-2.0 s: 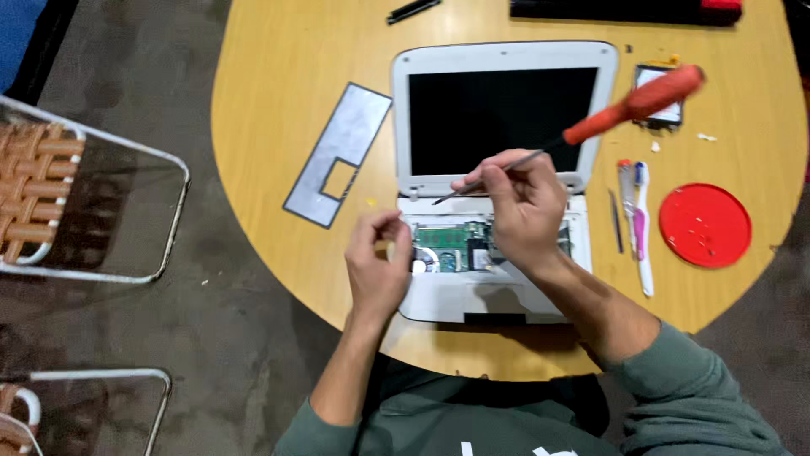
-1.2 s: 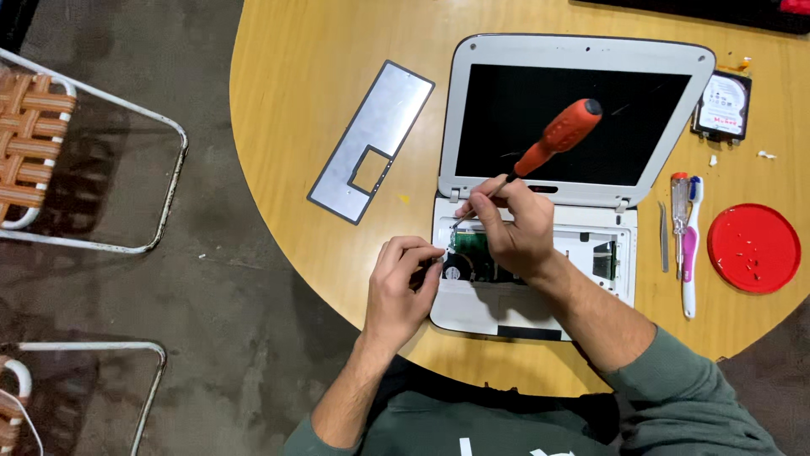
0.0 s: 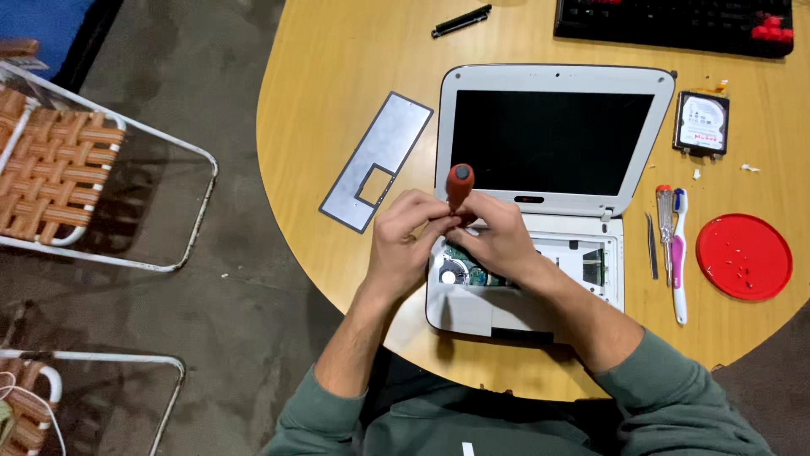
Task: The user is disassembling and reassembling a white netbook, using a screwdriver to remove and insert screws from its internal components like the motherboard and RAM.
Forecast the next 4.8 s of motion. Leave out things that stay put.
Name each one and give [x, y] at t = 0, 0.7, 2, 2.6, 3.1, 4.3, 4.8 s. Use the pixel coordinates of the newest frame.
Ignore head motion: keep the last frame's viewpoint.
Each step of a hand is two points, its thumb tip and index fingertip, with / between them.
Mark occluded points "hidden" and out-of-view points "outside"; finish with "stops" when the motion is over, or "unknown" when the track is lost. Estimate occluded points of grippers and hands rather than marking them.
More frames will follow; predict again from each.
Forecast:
long orange-handled screwdriver: [458, 190] [440, 187] [445, 187] [463, 181] [449, 169] [465, 195] [462, 187]
left hand: [457, 215]/[459, 217] [472, 203]/[446, 183] [474, 221]/[447, 184] [458, 204]/[471, 211] [453, 209]/[455, 212] [453, 222]/[463, 229] [450, 228]/[456, 232]
right hand: [438, 225]/[450, 219] [437, 233]/[447, 229] [436, 215]/[434, 181] [453, 203]/[457, 180] [447, 195]/[450, 147] [449, 223]/[455, 221] [443, 224]/[463, 218]

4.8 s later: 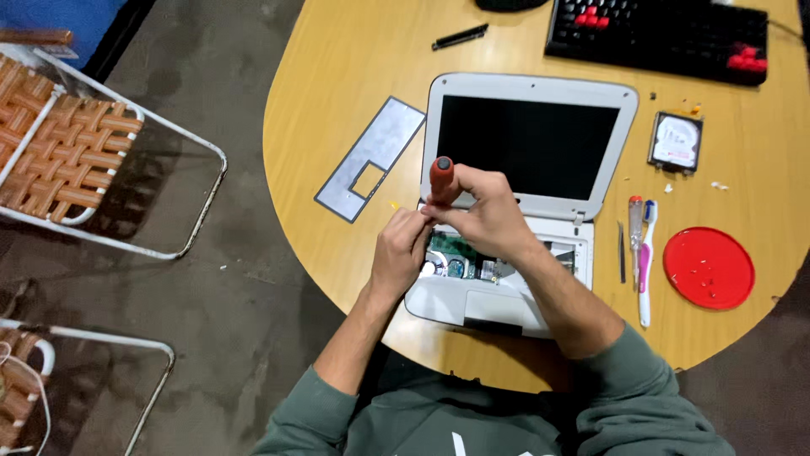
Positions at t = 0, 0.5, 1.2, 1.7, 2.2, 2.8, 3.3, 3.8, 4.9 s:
long orange-handled screwdriver: [442, 181] [437, 179] [435, 180] [429, 175] [572, 202] [554, 182] [514, 181] [495, 184] [448, 184]
left hand: [430, 220]/[436, 225] [432, 223]/[436, 228] [430, 224]/[435, 229] [429, 225]/[433, 227] [443, 238]/[427, 207] [421, 257]/[414, 231] [418, 250]/[413, 217] [417, 249]/[412, 219] [439, 213]/[425, 219]
right hand: [420, 211]/[438, 205] [422, 215]/[428, 206] [425, 206]/[430, 204] [421, 204]/[431, 207] [507, 206]/[514, 207] [507, 190]/[503, 191] [472, 189]/[471, 186] [450, 192]/[447, 192] [423, 203]/[426, 191]

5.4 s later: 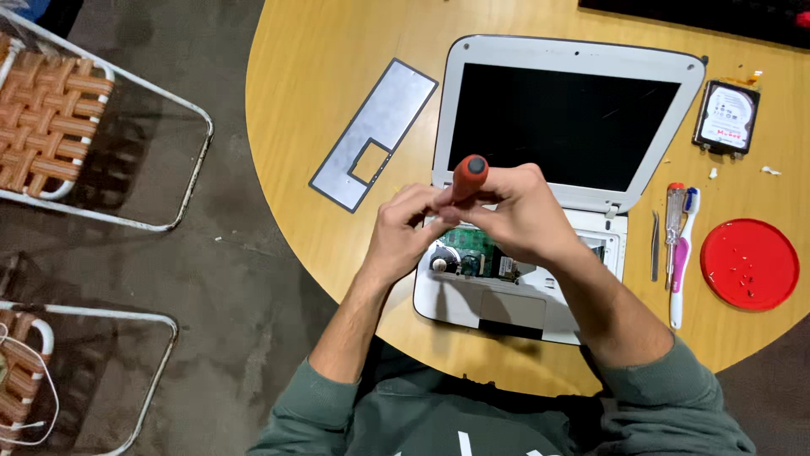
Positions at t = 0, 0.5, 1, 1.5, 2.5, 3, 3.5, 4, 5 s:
long orange-handled screwdriver: [464, 185] [469, 171] [459, 175] [441, 175] [479, 148] [482, 150] [472, 158] [429, 168] [464, 179]
left hand: [461, 216]/[454, 210] [466, 218]/[440, 214] [467, 219]/[446, 214] [461, 219]/[440, 215] [430, 208]/[442, 193] [433, 211]/[444, 196] [441, 216]/[448, 202] [449, 219]/[438, 213] [454, 227]/[452, 220]
right hand: [443, 208]/[441, 201] [444, 205]/[442, 181] [439, 211]/[436, 200] [438, 219]/[435, 190] [457, 189]/[449, 175] [457, 189]/[449, 172] [450, 195]/[439, 176] [439, 213]/[435, 191] [443, 216]/[441, 193]

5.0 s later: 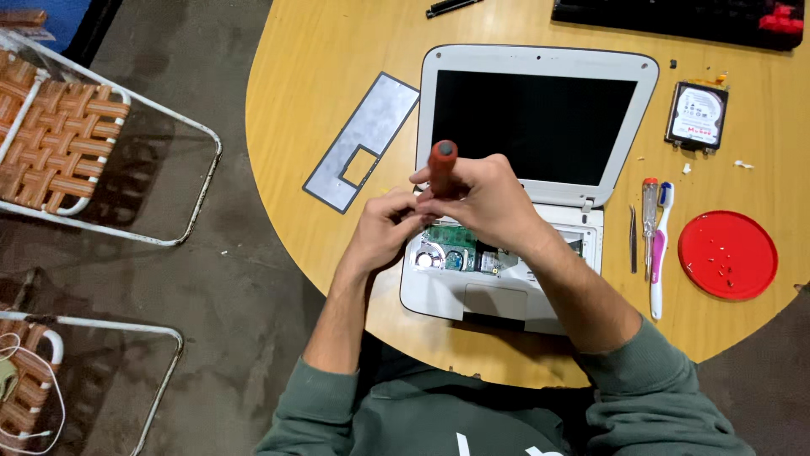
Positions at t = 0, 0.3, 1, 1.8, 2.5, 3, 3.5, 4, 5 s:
long orange-handled screwdriver: [440, 174] [439, 153] [455, 159] [430, 154] [444, 133] [480, 109] [490, 106] outside outside
left hand: [435, 220]/[433, 213] [445, 215]/[423, 206] [436, 222]/[441, 210] [436, 216]/[429, 205] [396, 202]/[403, 188] [435, 227]/[435, 215] [441, 222]/[439, 216] [698, 248]/[711, 254] [745, 270]/[734, 266]
right hand: [420, 207]/[417, 185] [418, 195]/[417, 185] [438, 195]/[410, 163] [416, 199]/[413, 179] [427, 185]/[433, 187] [445, 173]/[441, 163] [456, 175]/[452, 165] [756, 370]/[762, 357] [774, 372]/[764, 359]

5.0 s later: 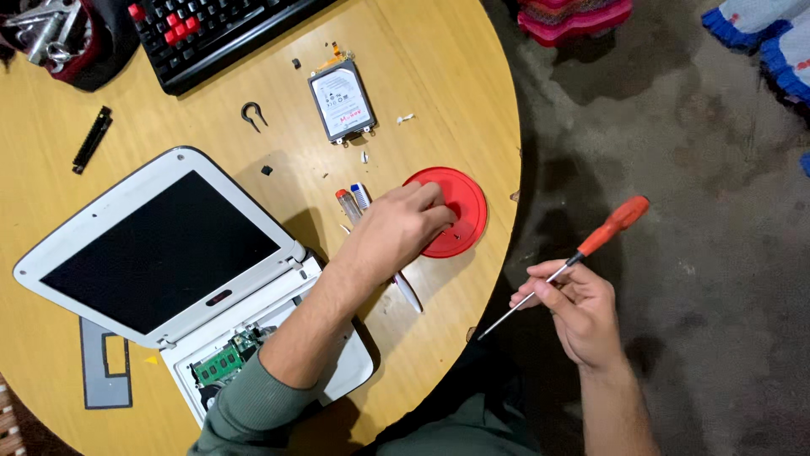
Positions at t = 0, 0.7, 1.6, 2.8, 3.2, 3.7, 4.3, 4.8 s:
long orange-handled screwdriver: [597, 238] [606, 241] [221, 417] outside [128, 412] [112, 338] [162, 335] [162, 344]
tiny screw: hidden hidden hidden outside [114, 442] [108, 417] [150, 417] [147, 418]
left hand: [450, 222]/[441, 223] [454, 217]/[444, 212] [152, 449]/[194, 429] [115, 448]/[129, 441] [121, 438]/[139, 426] [164, 412]/[154, 400] [187, 412]/[166, 407] [189, 409]/[170, 405]
right hand: [537, 285]/[531, 273] [545, 288]/[538, 273] [200, 430]/[207, 401] outside/[89, 454] [114, 429]/[136, 396] [108, 380]/[101, 356] [154, 380]/[144, 367] [149, 387]/[150, 380]

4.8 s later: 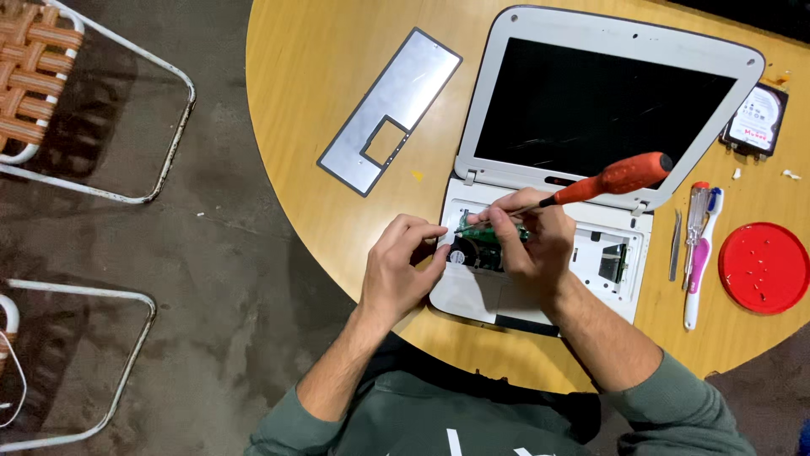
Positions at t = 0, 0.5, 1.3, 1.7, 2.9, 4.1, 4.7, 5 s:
long orange-handled screwdriver: [583, 191] [538, 212] [491, 202] [445, 189] [474, 178] [450, 192] [450, 190] [461, 185]
left hand: [446, 247]/[446, 232] [443, 240]/[442, 223] [471, 229]/[474, 235] [464, 235]/[461, 234] [468, 235]/[468, 234] [456, 229]/[448, 246] [459, 227]/[454, 242] [459, 230]/[461, 243]
right hand: [495, 209]/[500, 204] [469, 222]/[478, 217] [455, 234]/[467, 219] [473, 229]/[468, 220] [465, 223]/[475, 225] [448, 229]/[473, 228] [454, 226]/[465, 225] [456, 223]/[469, 225]

